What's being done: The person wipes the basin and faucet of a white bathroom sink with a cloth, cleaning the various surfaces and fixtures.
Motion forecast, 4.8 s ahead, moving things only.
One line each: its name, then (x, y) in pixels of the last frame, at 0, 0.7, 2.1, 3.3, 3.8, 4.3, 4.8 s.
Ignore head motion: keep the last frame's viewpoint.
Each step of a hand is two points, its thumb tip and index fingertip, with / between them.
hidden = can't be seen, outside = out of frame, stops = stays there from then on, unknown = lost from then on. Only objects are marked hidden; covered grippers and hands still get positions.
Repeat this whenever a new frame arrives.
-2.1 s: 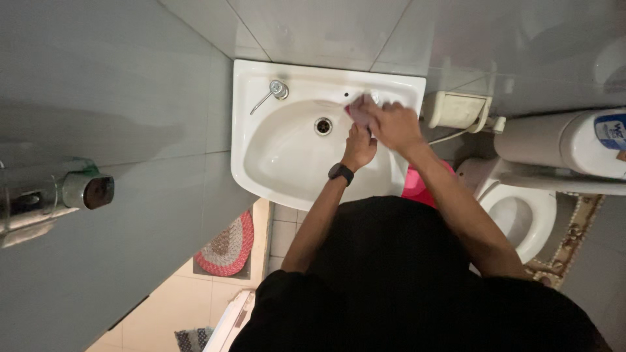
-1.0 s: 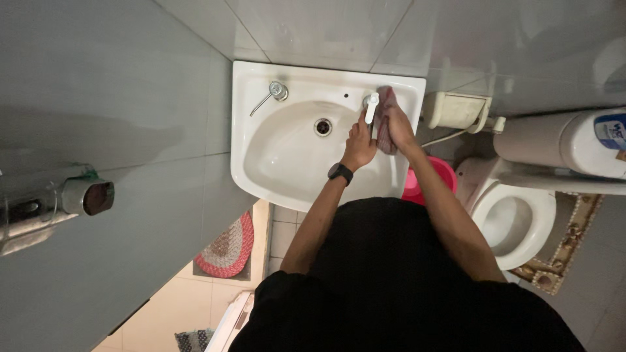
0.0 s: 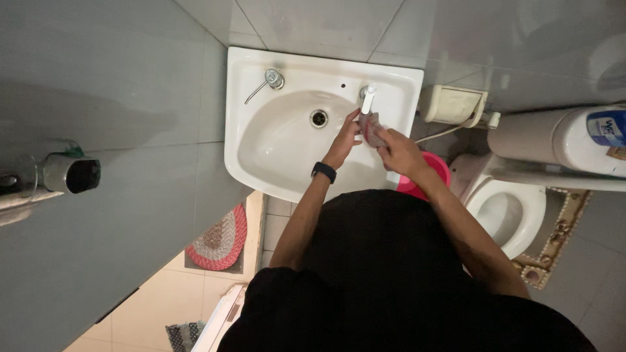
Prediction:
mauve cleaning cloth: (371, 130) (362, 139) (361, 104) (356, 142) (364, 136) (346, 146) (298, 82)
left hand: (357, 124)/(359, 110) (354, 136)/(353, 123) (360, 88)/(367, 67) (351, 121)/(361, 117) (358, 116)/(367, 116) (344, 127)/(349, 124) (306, 100)/(298, 82)
right hand: (380, 149)/(376, 129) (361, 155)/(357, 138) (369, 174)/(406, 141) (371, 171)/(407, 134) stops

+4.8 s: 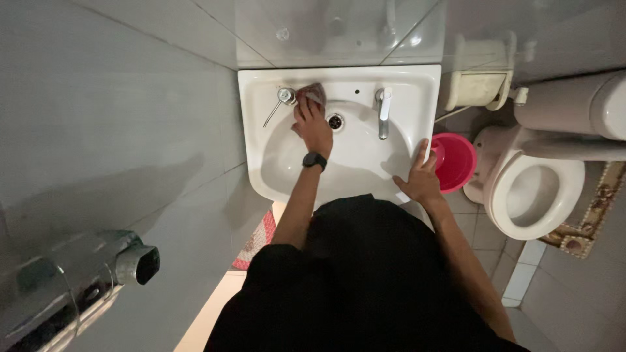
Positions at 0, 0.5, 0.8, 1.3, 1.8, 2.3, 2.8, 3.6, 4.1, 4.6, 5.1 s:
mauve cleaning cloth: (311, 100) (350, 101) (304, 99) (353, 99) (308, 100) (358, 153) (429, 137) (402, 96) (410, 100) (402, 98) (407, 104)
left hand: (321, 116)/(311, 100) (357, 114)/(364, 93) (306, 122)/(305, 92) (353, 117)/(358, 90) (315, 121)/(313, 95) (360, 153)/(358, 133) (360, 177)/(357, 172) (266, 266)/(266, 265) (280, 251)/(281, 247) (373, 125)/(375, 119) (401, 113)/(387, 92)
right hand: (393, 180)/(430, 141) (390, 181)/(427, 143) (390, 181)/(427, 143) (389, 182)/(427, 144) (391, 182)/(428, 144) (379, 159)/(395, 145) (423, 129)/(446, 114) (404, 106)/(405, 89) (408, 111)/(411, 95) (402, 116)/(404, 92) (405, 127)/(408, 108)

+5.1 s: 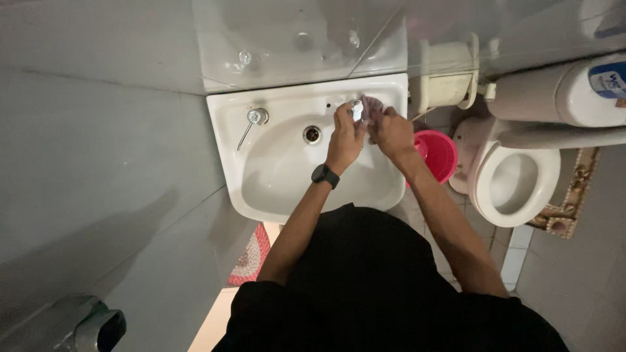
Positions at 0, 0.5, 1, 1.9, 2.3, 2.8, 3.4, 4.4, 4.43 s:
mauve cleaning cloth: (374, 113) (367, 111) (369, 122) (375, 104) (384, 101) (390, 148) (388, 160) (386, 113) (387, 116)
left hand: (366, 124)/(351, 105) (356, 123)/(342, 110) (355, 125)/(337, 109) (353, 124)/(337, 113) (353, 123)/(337, 112) (355, 124)/(344, 104) (357, 128)/(346, 111) (352, 128)/(348, 123) (352, 128)/(348, 123)
right hand: (374, 136)/(376, 117) (367, 108)/(357, 90) (369, 123)/(358, 108) (380, 122)/(375, 100) (388, 120)/(386, 103) (385, 167)/(389, 144) (386, 176)/(389, 160) (385, 131)/(385, 107) (386, 135)/(387, 112)

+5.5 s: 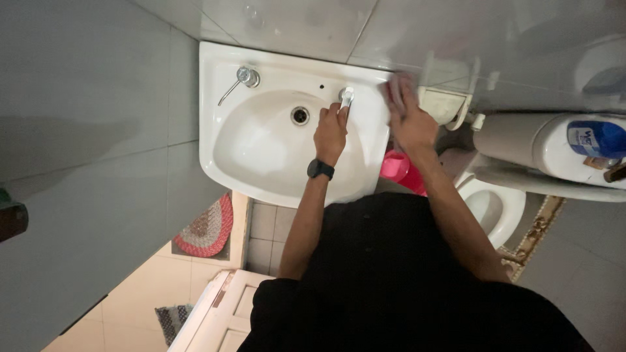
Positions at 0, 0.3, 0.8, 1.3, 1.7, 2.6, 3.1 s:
mauve cleaning cloth: (398, 94) (410, 111) (376, 127) (380, 99) (374, 102) (370, 172) (368, 168)
left hand: (345, 111)/(341, 108) (349, 110)/(342, 101) (348, 121)/(337, 101) stops
right hand: (392, 112)/(404, 88) (404, 114)/(408, 104) (384, 146)/(384, 135) (380, 124)/(383, 103) (377, 117)/(370, 101) (375, 182)/(370, 167) (378, 183)/(368, 170)

